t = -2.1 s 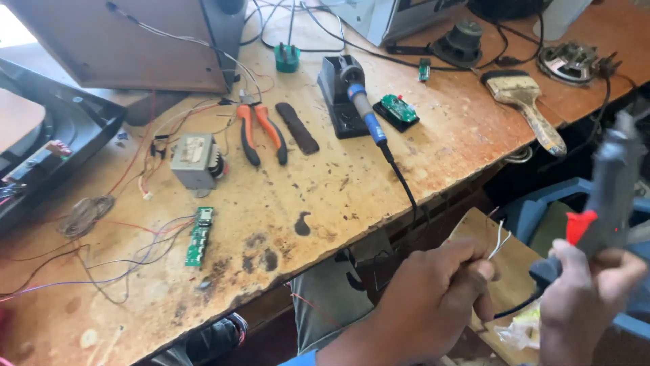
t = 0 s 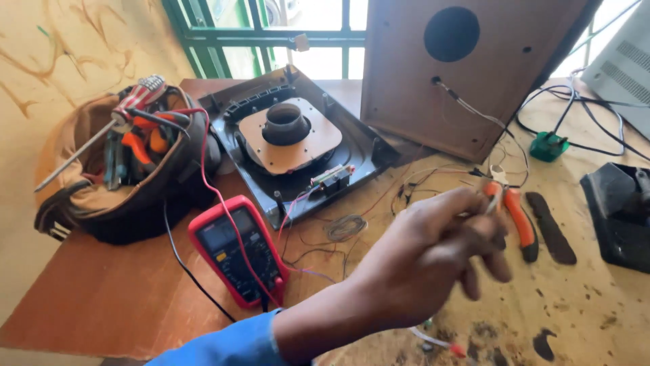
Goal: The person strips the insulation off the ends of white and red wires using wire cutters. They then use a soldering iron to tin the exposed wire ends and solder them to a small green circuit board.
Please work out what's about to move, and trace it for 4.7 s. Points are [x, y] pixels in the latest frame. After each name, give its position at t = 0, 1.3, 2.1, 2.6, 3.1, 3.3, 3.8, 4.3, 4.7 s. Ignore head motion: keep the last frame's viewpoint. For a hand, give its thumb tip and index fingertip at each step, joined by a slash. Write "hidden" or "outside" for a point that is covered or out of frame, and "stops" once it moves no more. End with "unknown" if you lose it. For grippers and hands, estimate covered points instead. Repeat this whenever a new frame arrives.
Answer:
white and red wire pair: [485, 219] [410, 233] [402, 225] [392, 241] [420, 247] [408, 233] [409, 236] [411, 240] [408, 246]
piece of red insulating tape: hidden hidden hidden [427, 197] [422, 242] [411, 227] [411, 226] [412, 235] [410, 245]
left hand: [493, 235]/[501, 247] [399, 235]/[403, 248] [393, 229]/[398, 238] [382, 217]/[395, 233] [410, 248]/[415, 244] [402, 236]/[408, 234] [399, 235]/[401, 234] [405, 237]/[411, 245] [400, 244]/[400, 253]
right hand: [568, 200]/[552, 187] [422, 205]/[423, 223] [422, 223]/[419, 218] [443, 188]/[442, 190] [500, 140]/[502, 145] [550, 209]/[529, 217] [421, 216]/[408, 222] [416, 227]/[422, 242] [412, 234]/[420, 250]

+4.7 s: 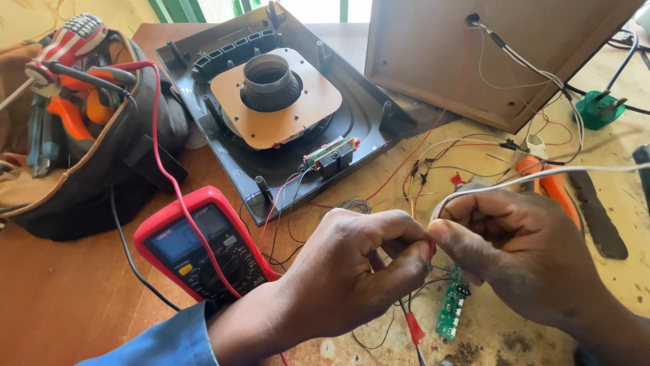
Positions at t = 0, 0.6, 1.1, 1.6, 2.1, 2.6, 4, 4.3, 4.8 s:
white and red wire pair: [430, 250] [421, 246] [427, 239] [421, 231] [421, 233] [421, 234] [415, 236] [412, 237] [425, 243]
piece of red insulating tape: [432, 249] [422, 252] [429, 235] hidden hidden hidden hidden [411, 248] [425, 249]
left hand: [423, 254]/[421, 266] [413, 259]/[400, 274] [428, 243]/[410, 259] [412, 257]/[401, 263] [419, 250]/[413, 264] [424, 248]/[416, 262] [411, 248]/[396, 269] [411, 248]/[395, 267] [410, 253]/[415, 268]
right hand: [431, 230]/[441, 249] [432, 242]/[424, 245] [435, 223]/[441, 244] [419, 241]/[422, 241] [423, 238]/[429, 253] [421, 232]/[426, 250] [418, 237]/[423, 254] [419, 241]/[416, 245] [430, 230]/[434, 243]

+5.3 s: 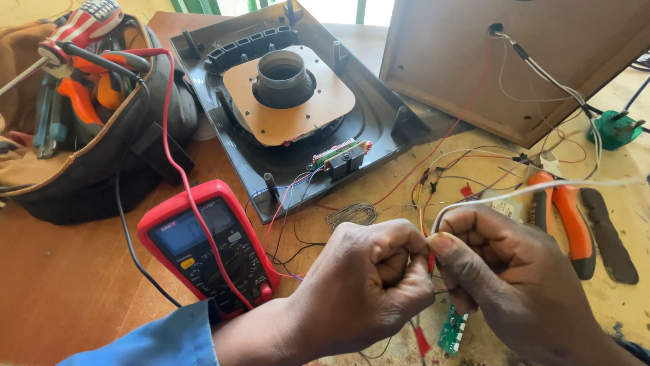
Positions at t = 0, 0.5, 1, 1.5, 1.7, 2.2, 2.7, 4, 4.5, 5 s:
white and red wire pair: [431, 254] [431, 254] [428, 254] [429, 254] [430, 253] [429, 241] [418, 239] [423, 249] [429, 259] [438, 255]
piece of red insulating tape: [431, 262] [433, 262] [429, 264] [430, 265] [431, 265] [426, 253] [422, 240] [423, 245] [429, 257] [438, 250]
left hand: [426, 266]/[409, 281] [426, 263]/[407, 283] [419, 265]/[414, 285] [422, 268]/[411, 284] [420, 271]/[412, 283] [427, 257]/[416, 275] [415, 240]/[413, 257] [413, 253]/[408, 260] [421, 262]/[413, 269] [420, 251]/[424, 257]
right hand: [438, 245]/[437, 255] [437, 246]/[435, 251] [435, 245]/[434, 253] [440, 250]/[435, 251] [443, 252]/[435, 251] [438, 239]/[437, 246] [411, 255]/[413, 231] [417, 266]/[431, 286] [435, 274]/[448, 313] [447, 265]/[451, 322]

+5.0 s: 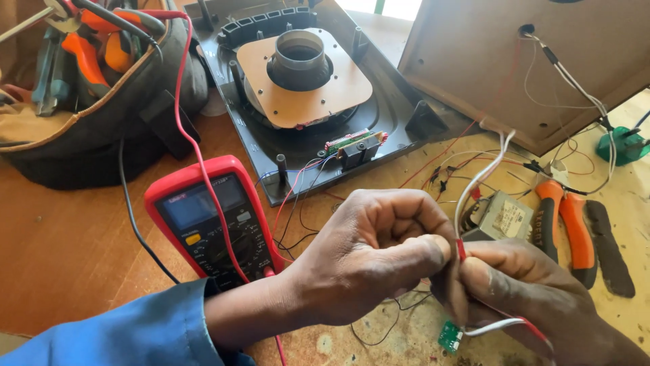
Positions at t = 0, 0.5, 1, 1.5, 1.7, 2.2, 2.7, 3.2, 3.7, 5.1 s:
white and red wire pair: [461, 254] [441, 245] [454, 250] [456, 239] [451, 237] [439, 237] [444, 231] [437, 238] [431, 241] [444, 237]
piece of red insulating tape: [461, 249] [456, 246] [452, 242] [455, 232] [451, 230] [438, 232] [443, 225] [435, 232] [430, 235] hidden
left hand: [447, 249]/[450, 256] [445, 227]/[432, 247] [443, 212]/[437, 245] [449, 238]/[448, 239] [449, 239]/[447, 238] [445, 249]/[429, 247] [443, 238]/[439, 239] [449, 254]/[428, 249] [433, 249]/[424, 252] [432, 241]/[420, 251]
right hand: [467, 266]/[464, 323] [443, 268]/[437, 271] [463, 262]/[435, 266] [462, 250]/[448, 255] [456, 250]/[447, 250] [444, 255]/[439, 243] [449, 244]/[439, 248] [443, 257]/[440, 246] [440, 255]/[435, 262] [451, 244]/[442, 280]

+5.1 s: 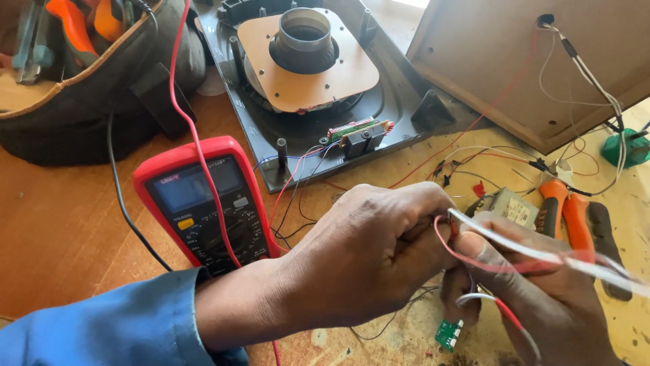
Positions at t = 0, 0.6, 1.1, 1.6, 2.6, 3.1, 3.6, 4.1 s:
white and red wire pair: [453, 232] [478, 260] [464, 243] [462, 246] [443, 228] [443, 248] [467, 223] [448, 240]
piece of red insulating tape: hidden [473, 261] [461, 240] [459, 247] [447, 248] [441, 248] [465, 220] [457, 237]
left hand: [444, 235]/[430, 246] [463, 254]/[462, 260] [455, 251]/[437, 260] [453, 248]/[445, 266] [455, 221]/[442, 231] [440, 199]/[404, 221] [471, 234]/[470, 216] [468, 243]/[440, 249]
right hand: [458, 240]/[445, 276] [489, 263]/[491, 311] [459, 257]/[467, 244] [470, 260]/[471, 244] [445, 246]/[444, 226] [454, 268]/[464, 261] [482, 225]/[482, 222] [470, 238]/[473, 234]

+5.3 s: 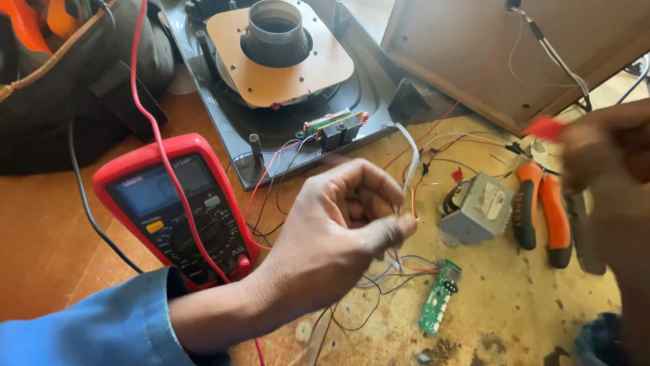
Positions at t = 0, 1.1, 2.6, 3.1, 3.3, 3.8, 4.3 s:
white and red wire pair: [396, 226] [395, 207] [429, 222] [420, 210] [419, 212] [431, 215] [413, 212]
piece of red insulating tape: [543, 129] [490, 151] stops
left hand: [415, 220]/[395, 208] [417, 191]/[377, 181] [433, 236]/[434, 254] [414, 216]/[415, 235] [415, 222]/[413, 234] [427, 226]/[425, 238] [417, 207]/[409, 221]
right hand: [565, 137]/[574, 141] [447, 224]/[441, 181] [439, 215]/[442, 232] [410, 246]/[420, 222] [418, 229]/[422, 214] [460, 250]/[437, 241] [426, 241]/[426, 229]

